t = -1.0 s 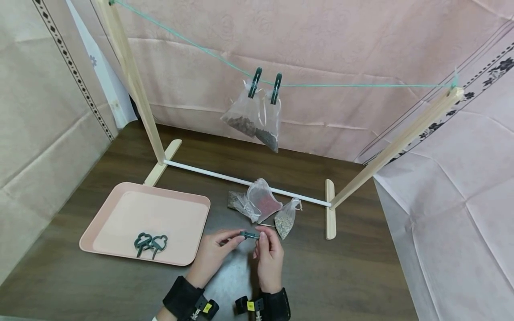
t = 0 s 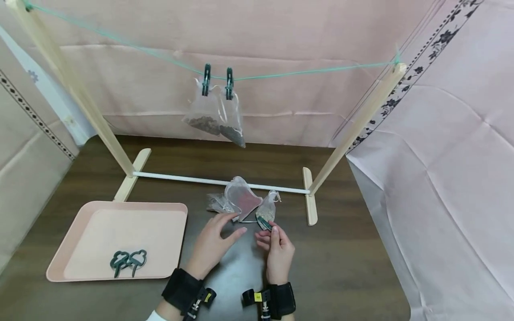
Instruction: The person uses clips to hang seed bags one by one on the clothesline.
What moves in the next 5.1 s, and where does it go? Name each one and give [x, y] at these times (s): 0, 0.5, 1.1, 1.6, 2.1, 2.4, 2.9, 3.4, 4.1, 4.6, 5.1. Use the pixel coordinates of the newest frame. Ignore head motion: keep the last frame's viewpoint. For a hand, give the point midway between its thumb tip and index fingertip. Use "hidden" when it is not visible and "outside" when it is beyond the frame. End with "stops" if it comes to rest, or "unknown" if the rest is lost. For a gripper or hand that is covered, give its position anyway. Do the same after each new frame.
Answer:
dark green clip: [264, 224] [276, 225] [285, 227] [291, 229] [287, 229] [286, 230] [286, 231] [292, 221] [301, 180] [303, 155] [295, 115]
mesh bag of pale seeds: [267, 209] [267, 209] [267, 209] [270, 216] [268, 219] [268, 220] [267, 221] [264, 208] [263, 182] [259, 152] [255, 128]
left hand: [240, 221] [254, 214] [264, 201] [272, 199] [267, 202] [267, 204] [267, 207] [262, 196] [265, 159] [270, 120] [265, 90]
right hand: [270, 225] [281, 227] [289, 228] [295, 232] [293, 233] [291, 233] [291, 233] [297, 222] [308, 183] [310, 155] [305, 116]

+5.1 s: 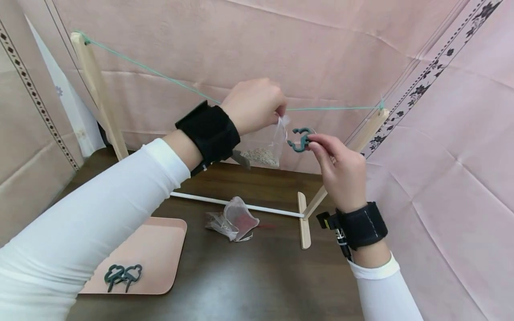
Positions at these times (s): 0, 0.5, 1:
dark green clip: [301, 140] [295, 113] [291, 106]
left hand: [278, 118] [280, 111] [277, 106]
right hand: [309, 141] [300, 110] [295, 101]

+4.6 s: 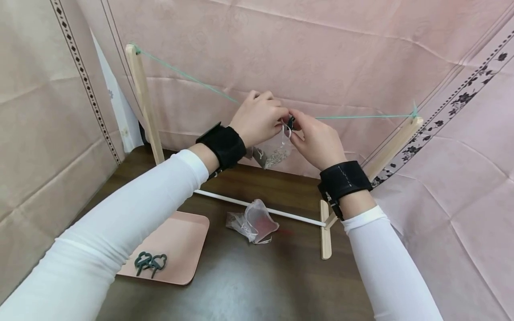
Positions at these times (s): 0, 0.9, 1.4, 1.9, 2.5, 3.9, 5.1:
left hand: [280, 124] [268, 127] [244, 150] [222, 175] [215, 199] unknown
right hand: [288, 121] [288, 144] [284, 174] [279, 197] [279, 222] unknown

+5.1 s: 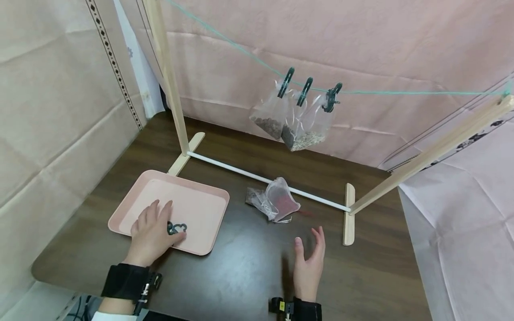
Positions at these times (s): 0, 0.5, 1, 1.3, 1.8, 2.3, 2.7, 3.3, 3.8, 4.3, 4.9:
dark green clip: [177, 229] [180, 229] [183, 229] [183, 228] [185, 218] [199, 210] [224, 211] [251, 210] [263, 214] [267, 217] [264, 221]
left hand: [175, 219] [176, 232] [177, 232] [177, 231] [181, 220] [198, 210] [222, 212] [253, 210] [263, 214] [267, 217] [267, 222]
right hand: [303, 233] [301, 235] [302, 234] [302, 234] [302, 232] [303, 232] [305, 227] [295, 218] [289, 215] [281, 216] [268, 225]

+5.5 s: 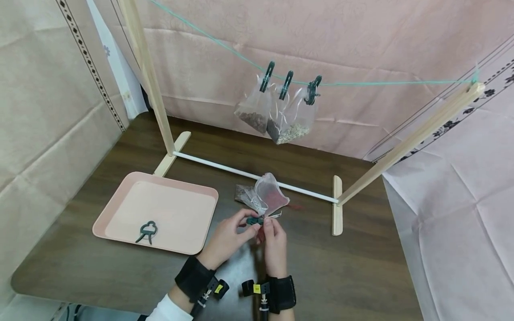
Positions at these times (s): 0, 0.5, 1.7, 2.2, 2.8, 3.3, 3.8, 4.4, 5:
dark green clip: [255, 220] [256, 219] [260, 225] [259, 224] [258, 225] [257, 225] [256, 224] [256, 222] [267, 222]
left hand: [257, 221] [256, 221] [254, 226] [252, 224] [250, 225] [249, 224] [248, 223] [248, 222] [247, 203]
right hand: [260, 222] [261, 223] [268, 228] [266, 226] [266, 227] [266, 227] [266, 228] [267, 228] [277, 229]

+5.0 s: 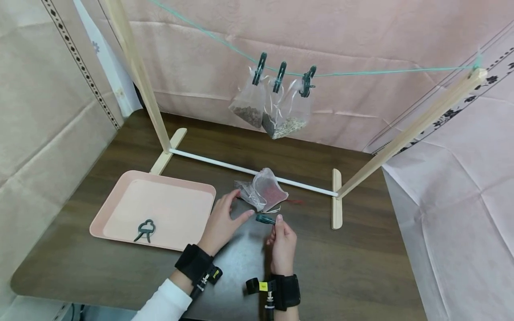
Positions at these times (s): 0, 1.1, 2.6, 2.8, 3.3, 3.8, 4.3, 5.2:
dark green clip: [265, 219] [289, 226] [289, 227] [291, 226] [298, 214] [314, 196] [339, 171] [373, 105]
mesh bag of red seeds: [270, 188] [270, 188] [273, 191] [273, 191] [276, 188] [288, 179] [306, 167] [333, 130]
left hand: [243, 200] [257, 170] [264, 181] [266, 179] [276, 178] [290, 166] [307, 149] [339, 96]
right hand: [275, 226] [298, 234] [298, 235] [298, 234] [305, 222] [323, 202] [349, 180] [388, 113]

